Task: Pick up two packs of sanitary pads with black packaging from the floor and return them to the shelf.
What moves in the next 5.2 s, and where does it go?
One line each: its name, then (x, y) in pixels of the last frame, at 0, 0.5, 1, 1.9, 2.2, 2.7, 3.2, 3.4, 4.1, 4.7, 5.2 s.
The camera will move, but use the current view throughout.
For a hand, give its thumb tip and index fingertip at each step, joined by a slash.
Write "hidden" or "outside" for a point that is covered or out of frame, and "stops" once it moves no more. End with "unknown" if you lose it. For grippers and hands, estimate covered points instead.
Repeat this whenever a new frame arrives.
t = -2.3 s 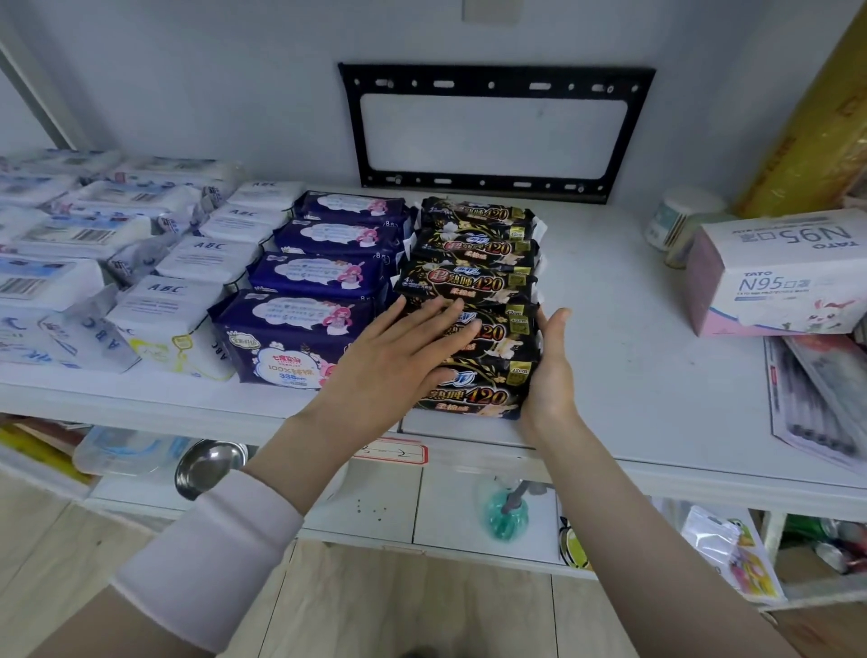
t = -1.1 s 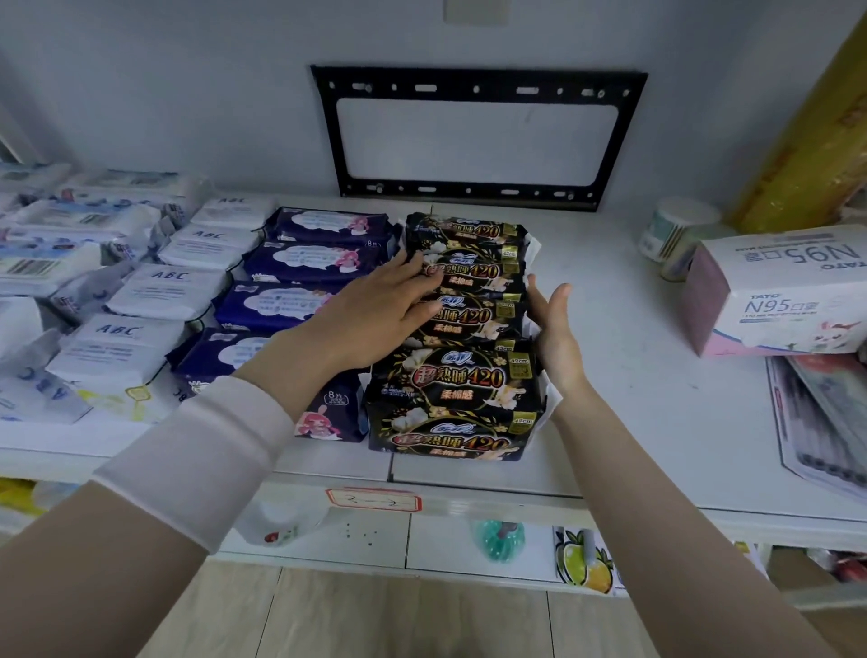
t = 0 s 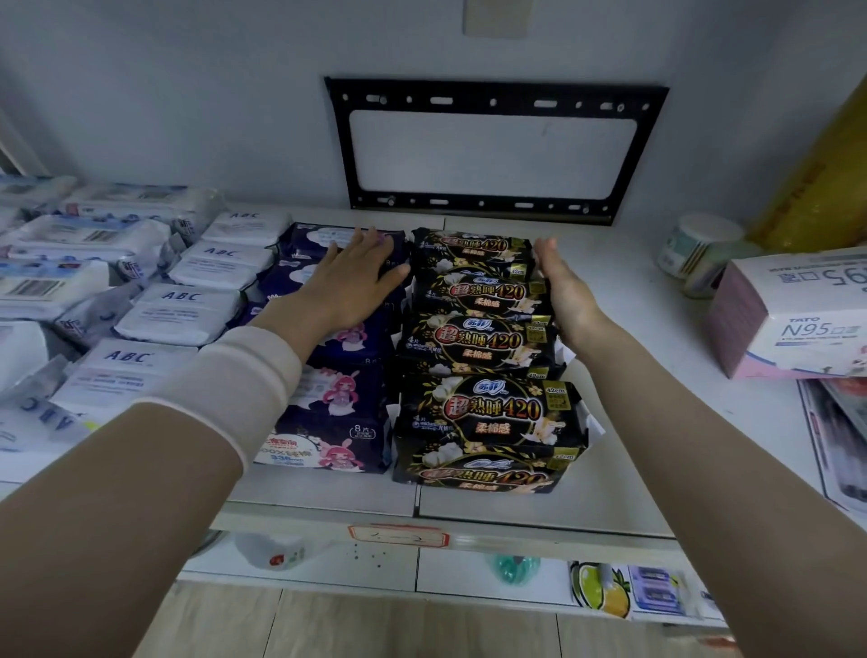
left hand: (404, 266)/(388, 233) (413, 287)/(400, 251) (444, 325)/(432, 253) (366, 367)/(366, 282) (299, 361)/(285, 308) (301, 365)/(292, 309) (346, 256)/(333, 218) (349, 255)/(337, 218) (260, 216)/(253, 185) (269, 245)/(267, 214) (211, 290)/(213, 243)
right hand: (547, 238)/(519, 251) (561, 260)/(507, 289) (650, 365)/(588, 357) (585, 342)/(604, 295) (410, 357)/(437, 302) (401, 372)/(423, 318) (459, 250)/(481, 223) (459, 260)/(479, 232) (362, 233)/(386, 194) (322, 256)/(344, 225) (260, 298)/(289, 245)

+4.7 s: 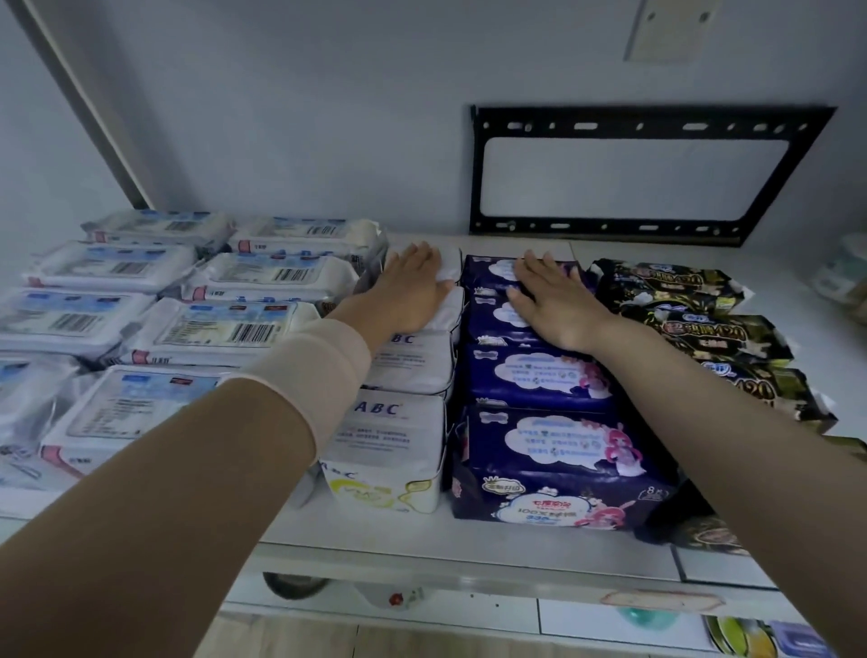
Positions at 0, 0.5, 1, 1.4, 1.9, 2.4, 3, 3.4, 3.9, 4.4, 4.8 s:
left hand: (447, 279)/(432, 247) (443, 334)/(425, 283) (440, 378)/(419, 326) (441, 377)/(416, 327) (274, 321)/(266, 267) outside outside outside/(34, 322) outside/(46, 315) outside/(2, 298) outside/(9, 224)
right hand: (508, 291)/(515, 257) (511, 345)/(516, 285) (501, 388)/(501, 331) (502, 389)/(504, 332) (379, 368)/(385, 304) (118, 344)/(180, 291) (142, 353)/(196, 297) (145, 353)/(193, 300) (154, 355)/(203, 302) (157, 358)/(198, 307) (205, 269)/(251, 242)

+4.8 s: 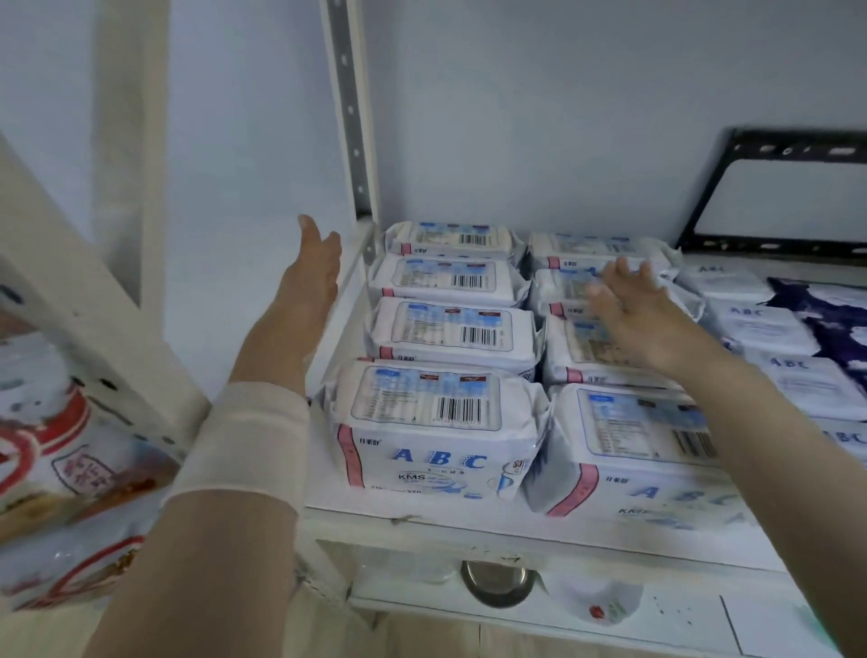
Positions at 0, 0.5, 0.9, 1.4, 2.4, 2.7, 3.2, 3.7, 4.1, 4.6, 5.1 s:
left hand: (308, 216)/(340, 236) (334, 178)/(363, 218) (371, 216)/(395, 268) (378, 216)/(412, 255) (379, 215)/(419, 242) (388, 218)/(423, 248) (397, 218)/(412, 246) (419, 216)/(415, 220) (479, 302)/(470, 265) (513, 321)/(499, 266) (533, 398)/(527, 334)
right hand: (586, 289)/(596, 262) (577, 250)/(598, 223) (456, 415)/(426, 319) (457, 446)/(412, 361) (573, 268)/(587, 240) (571, 269)/(584, 242) (573, 270)/(586, 243) (584, 271)/(598, 241) (578, 321)/(592, 280) (589, 336)/(600, 285) (601, 393)/(610, 332)

